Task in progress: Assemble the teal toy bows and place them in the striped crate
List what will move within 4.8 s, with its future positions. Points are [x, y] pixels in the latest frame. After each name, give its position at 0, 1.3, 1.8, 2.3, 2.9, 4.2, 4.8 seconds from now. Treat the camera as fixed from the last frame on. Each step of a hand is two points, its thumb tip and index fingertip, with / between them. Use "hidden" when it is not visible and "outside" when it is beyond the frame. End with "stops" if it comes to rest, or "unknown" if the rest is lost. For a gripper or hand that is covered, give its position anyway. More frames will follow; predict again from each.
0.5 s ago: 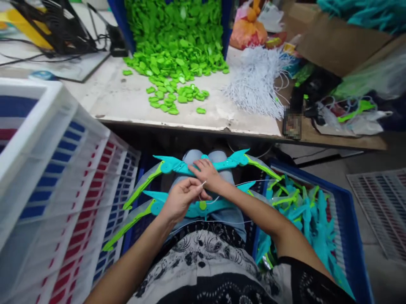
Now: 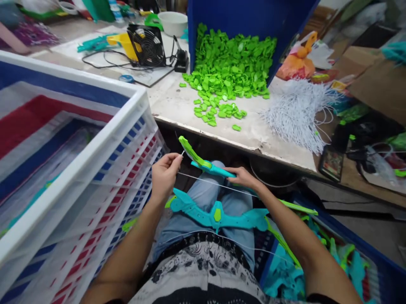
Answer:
teal toy bow with green tips: [236, 177] hidden hidden [248, 192] [235, 187] [244, 193] [241, 192]
white bow string: [219, 186] hidden hidden [281, 217] [263, 215] [268, 218] [266, 230]

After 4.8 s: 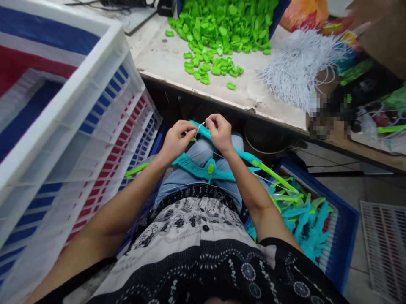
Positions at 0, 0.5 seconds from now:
teal toy bow with green tips: [232, 151] [222, 146]
left hand: [195, 133]/[195, 132] [172, 195]/[172, 197]
right hand: [208, 118]/[207, 123] [161, 163]/[157, 157]

